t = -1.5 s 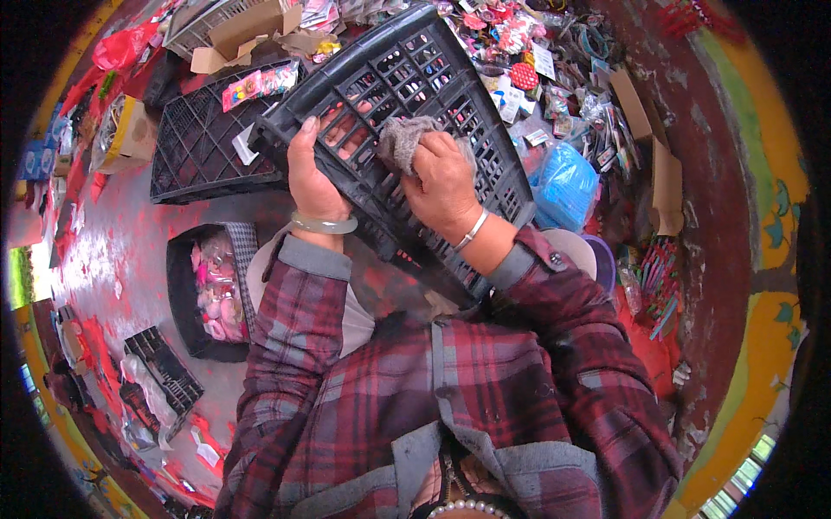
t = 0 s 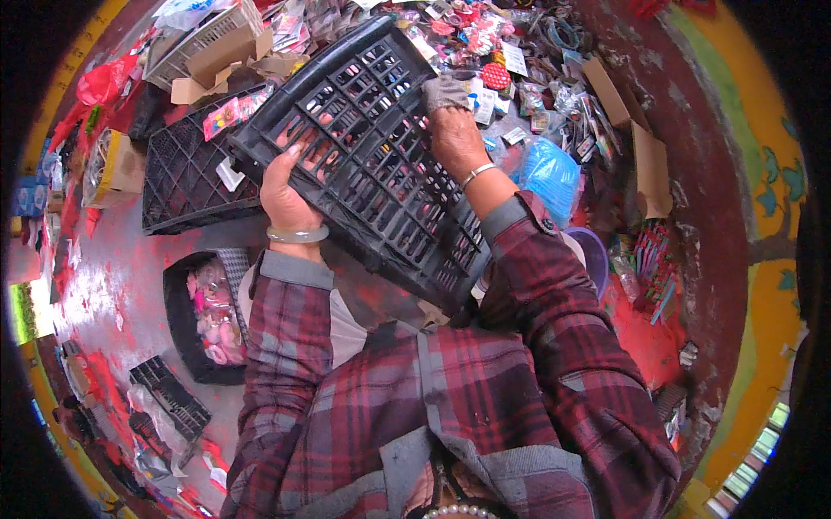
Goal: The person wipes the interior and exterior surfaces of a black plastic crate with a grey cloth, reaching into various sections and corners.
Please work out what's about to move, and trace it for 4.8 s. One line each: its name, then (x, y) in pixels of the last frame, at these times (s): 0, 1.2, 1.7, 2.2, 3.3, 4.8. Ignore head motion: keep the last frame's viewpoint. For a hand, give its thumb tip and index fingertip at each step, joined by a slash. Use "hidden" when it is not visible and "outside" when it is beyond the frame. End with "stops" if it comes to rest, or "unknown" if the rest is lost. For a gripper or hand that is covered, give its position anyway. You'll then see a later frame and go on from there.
black plastic crate: (374, 162) (396, 161) (393, 161) (384, 144) (398, 148) (381, 150)
grey cloth: (445, 93) (487, 155) (484, 150) (375, 178) (368, 207) (403, 188)
left hand: (293, 147)/(305, 113) (298, 137)/(310, 106) (334, 160)/(336, 133) (309, 151)/(330, 129) (320, 152)/(341, 131) (312, 149)/(329, 129)
right hand: (437, 125)/(435, 118) (476, 178)/(474, 168) (478, 167)/(475, 153) (392, 230)/(382, 217) (395, 226)/(389, 223) (380, 235)/(378, 219)

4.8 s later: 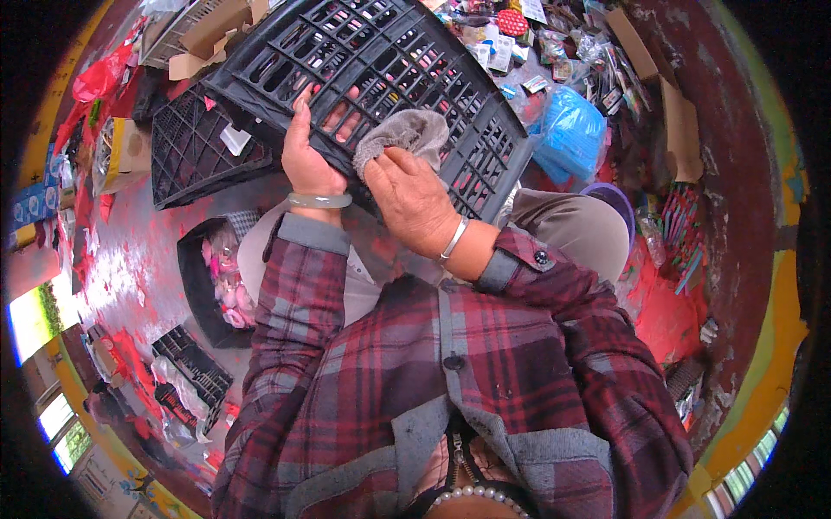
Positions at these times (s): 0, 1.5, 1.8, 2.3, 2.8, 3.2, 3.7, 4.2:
black plastic crate: (377, 97) (392, 95) (391, 100) (376, 110) (381, 115) (383, 118) (372, 122) (368, 124)
grey cloth: (403, 136) (425, 133) (466, 107) (501, 98) (471, 133) (425, 197) (501, 117) (492, 121)
left hand: (299, 104)/(318, 81) (312, 99)/(335, 75) (305, 98)/(326, 74) (294, 103)/(314, 79) (292, 104)/(313, 81) (299, 99)/(320, 79) (303, 98)/(324, 77) (299, 100)/(316, 79)
right hand: (380, 189)/(376, 172) (413, 177)/(396, 155) (460, 147)/(451, 129) (490, 116)/(496, 110) (470, 149)/(469, 135) (426, 228)/(421, 216) (489, 145)/(488, 132) (473, 151)/(462, 135)

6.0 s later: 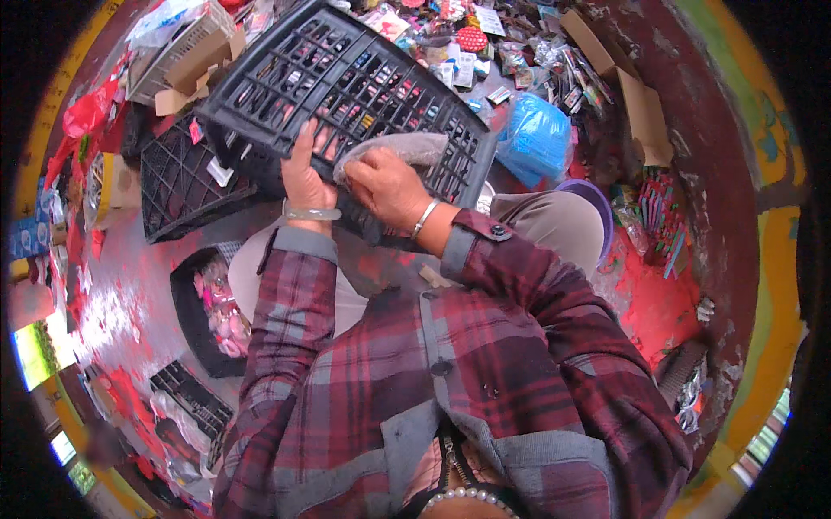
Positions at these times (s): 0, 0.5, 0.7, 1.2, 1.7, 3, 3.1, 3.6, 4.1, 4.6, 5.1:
black plastic crate: (351, 117) (358, 109) (354, 110) (342, 117) (333, 122) (342, 126) (340, 122) (340, 124) (341, 128) (340, 135) (346, 129)
grey cloth: (396, 149) (425, 137) (405, 121) (485, 73) (426, 87) (461, 109) (463, 108) (437, 186) (457, 143) (414, 143) (388, 182)
left hand: (302, 126)/(298, 108) (311, 120)/(322, 104) (310, 119)/(318, 106) (298, 127)/(308, 110) (293, 134)/(303, 114) (287, 137)/(294, 120) (286, 135)/(290, 119) (285, 138)/(291, 121) (283, 139)/(290, 123) (289, 137)/(294, 123) (296, 143)/(301, 126)
right hand: (358, 184)/(352, 173) (410, 158)/(408, 143) (412, 136)/(408, 124) (499, 60)/(491, 56) (431, 106)/(431, 101) (476, 115)/(471, 112) (480, 115)/(475, 112) (451, 211)/(448, 198) (472, 164)/(468, 147) (430, 141)/(426, 132) (417, 200)/(400, 193)

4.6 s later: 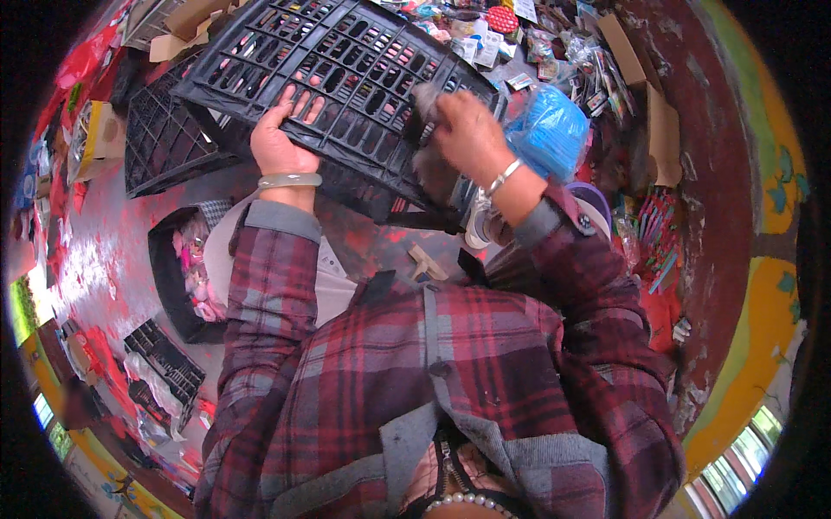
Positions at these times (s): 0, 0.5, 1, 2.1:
grey cloth: (428, 123) (393, 163) (448, 77) (365, 153)
left hand: (287, 100)/(295, 84) (294, 108)/(302, 88) (295, 112)/(301, 91) (239, 118)/(297, 87)
right hand: (446, 124)/(443, 113) (423, 188)/(405, 177) (465, 92)/(463, 87) (411, 177)/(384, 170)

